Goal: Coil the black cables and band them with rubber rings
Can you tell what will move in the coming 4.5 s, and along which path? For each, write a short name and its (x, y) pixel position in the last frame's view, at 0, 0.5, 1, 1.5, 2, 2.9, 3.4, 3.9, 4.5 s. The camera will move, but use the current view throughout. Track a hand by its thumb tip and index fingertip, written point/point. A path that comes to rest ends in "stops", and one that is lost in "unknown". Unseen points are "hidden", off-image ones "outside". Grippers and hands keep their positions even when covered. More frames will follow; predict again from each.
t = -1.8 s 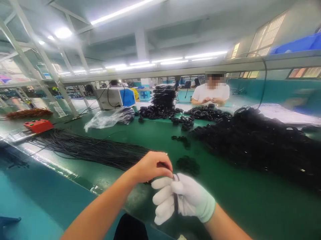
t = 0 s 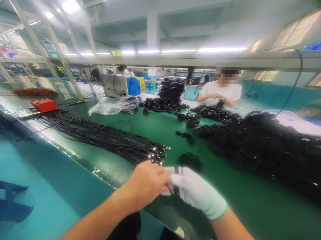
black cable: (176, 185) (172, 185) (174, 178) (167, 200) (169, 196) (155, 197) (161, 208) (160, 199) (171, 181)
left hand: (168, 186)/(165, 186) (155, 171)/(158, 178) (165, 183)/(162, 187) (165, 180)/(162, 181) (163, 176)/(164, 177) (151, 191)/(156, 188) (157, 202)/(167, 193) (153, 191)/(167, 190) (164, 168)/(168, 165)
right hand: (171, 176)/(163, 172) (174, 169)/(166, 165) (170, 167)/(165, 162) (162, 191)/(154, 190) unknown

